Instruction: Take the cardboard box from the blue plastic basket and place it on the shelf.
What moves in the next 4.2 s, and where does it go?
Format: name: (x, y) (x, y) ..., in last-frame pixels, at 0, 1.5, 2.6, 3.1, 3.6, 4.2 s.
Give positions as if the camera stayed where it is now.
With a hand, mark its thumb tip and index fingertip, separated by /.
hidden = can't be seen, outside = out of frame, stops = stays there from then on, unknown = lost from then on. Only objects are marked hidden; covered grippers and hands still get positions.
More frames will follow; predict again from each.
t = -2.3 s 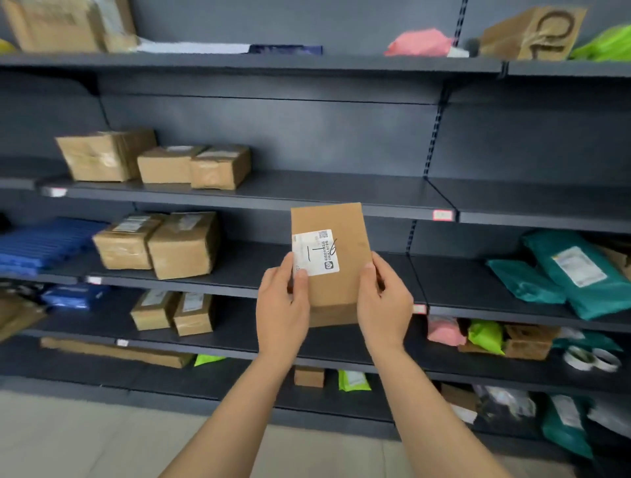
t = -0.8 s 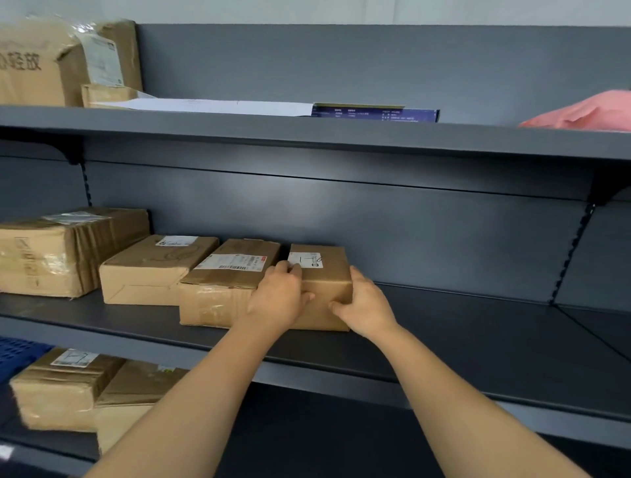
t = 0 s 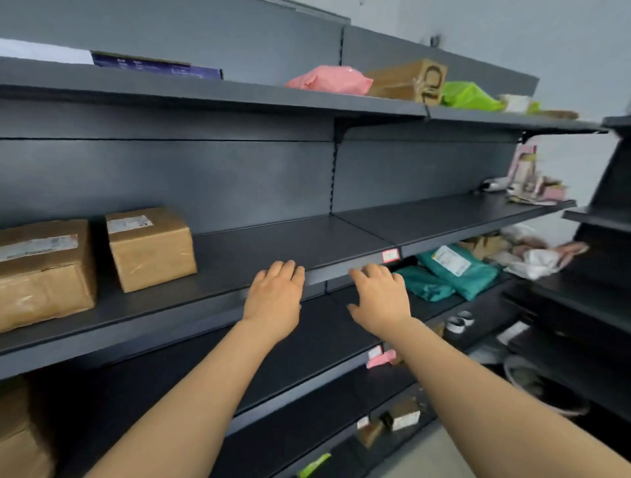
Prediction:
left hand: (298, 297)/(302, 257) outside outside outside outside outside
right hand: (346, 300)/(350, 265) outside outside outside outside outside

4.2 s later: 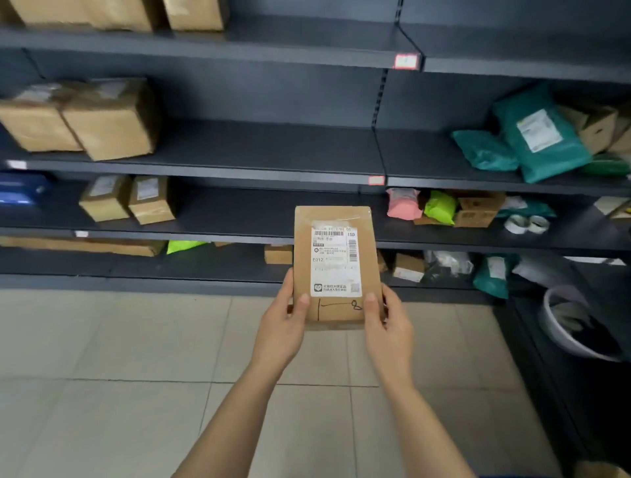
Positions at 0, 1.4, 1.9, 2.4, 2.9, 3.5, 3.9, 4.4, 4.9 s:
cardboard box marked 1-8: (336, 264) (188, 207) (195, 199) stops
left hand: (305, 290)/(297, 260) (184, 229)/(168, 206) (191, 215)/(178, 196) (181, 217)/(178, 196) (178, 236)/(183, 214) (248, 262)/(266, 236) (392, 335)/(418, 304) outside outside
right hand: (369, 293)/(366, 283) (201, 215)/(210, 204) (202, 213)/(212, 193) (208, 213)/(211, 196) (219, 242)/(225, 227) (297, 283)/(313, 266) (457, 402)/(478, 386) outside outside

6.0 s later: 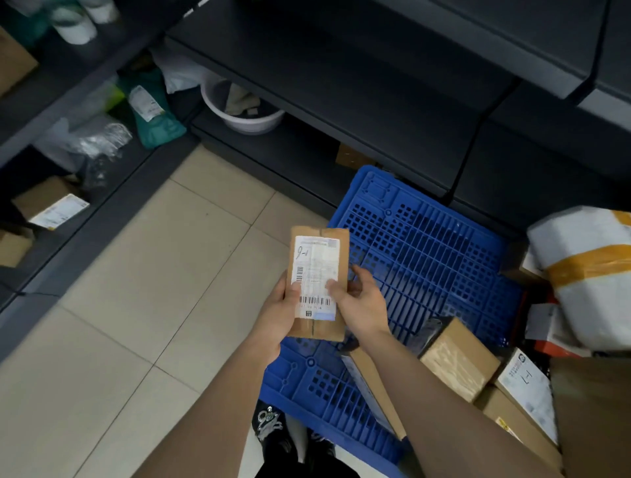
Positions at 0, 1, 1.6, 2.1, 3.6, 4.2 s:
narrow cardboard box with large label: (317, 283) (268, 307) (39, 362) hidden hidden hidden
left hand: (297, 282)/(305, 267) (239, 313)/(221, 319) outside unknown
right hand: (332, 276)/(351, 263) (287, 319)/(297, 268) (25, 406)/(16, 361) unknown

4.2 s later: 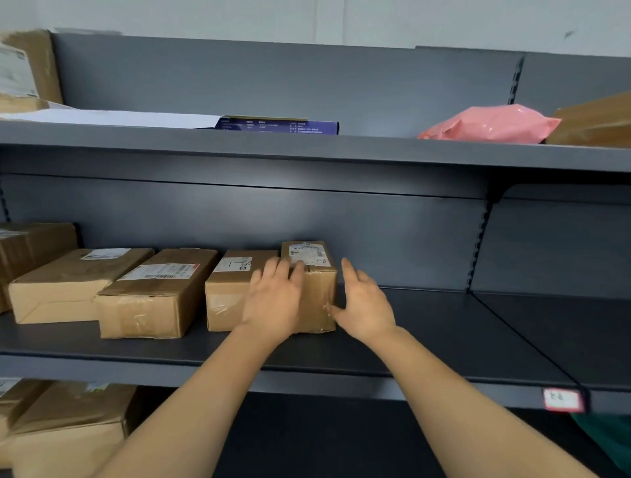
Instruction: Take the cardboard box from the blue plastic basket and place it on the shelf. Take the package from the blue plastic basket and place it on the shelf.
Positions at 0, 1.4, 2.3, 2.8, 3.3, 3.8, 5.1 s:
narrow cardboard box with large label: (310, 284) hidden hidden hidden hidden hidden (307, 348)

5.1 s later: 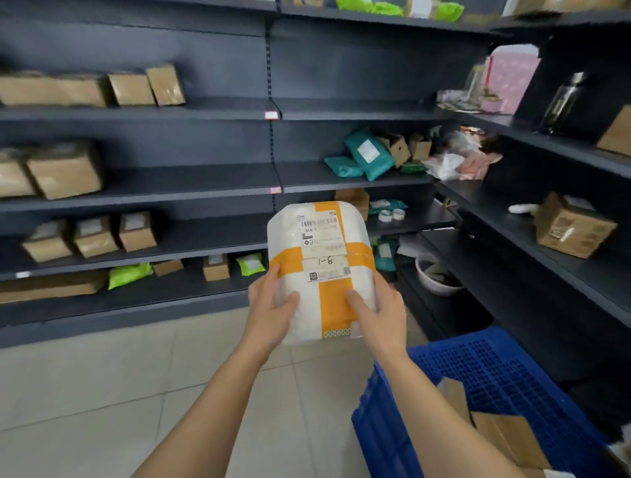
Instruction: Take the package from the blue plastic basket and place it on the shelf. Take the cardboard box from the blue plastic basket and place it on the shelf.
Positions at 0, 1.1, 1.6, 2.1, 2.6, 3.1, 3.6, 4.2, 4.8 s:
white package with orange tape: (321, 270) (185, 236) stops
left hand: (294, 288)/(276, 259) (159, 233)/(152, 223) (172, 241)/(158, 226) (172, 236)/(164, 223) (165, 239)/(162, 221) (165, 243)/(169, 229) (194, 237)/(204, 224) (295, 257)/(312, 237) (428, 345)/(454, 323)
right hand: (349, 289)/(363, 269) (190, 221)/(203, 217) (180, 233)/(192, 222) (186, 236)/(193, 220) (189, 234)/(190, 219) (198, 242)/(199, 230) (234, 247)/(242, 233) (333, 282)/(344, 267) (462, 391)/(487, 381)

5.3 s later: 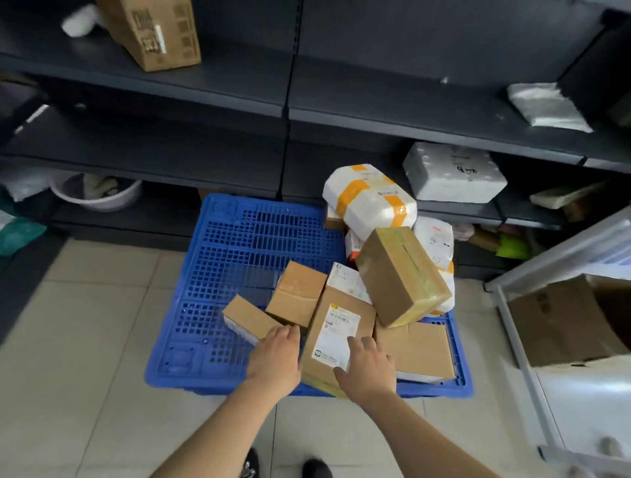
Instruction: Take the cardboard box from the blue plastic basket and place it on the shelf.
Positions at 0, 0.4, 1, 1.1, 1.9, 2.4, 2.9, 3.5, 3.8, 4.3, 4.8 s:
cardboard box with torn label and yellow tape: (335, 340) (340, 337) (331, 350) (326, 351) (304, 356) (274, 336) outside hidden hidden hidden hidden
left hand: (302, 352)/(297, 314) (324, 357)/(304, 328) (326, 340)/(318, 357) (336, 345)/(314, 356) (314, 360)/(266, 358) (260, 359)/(237, 339) outside unknown
right hand: (337, 363)/(347, 339) (343, 365)/(363, 356) (347, 356)/(339, 336) (338, 357)/(335, 332) (310, 364)/(339, 357) (310, 333)/(316, 312) outside unknown

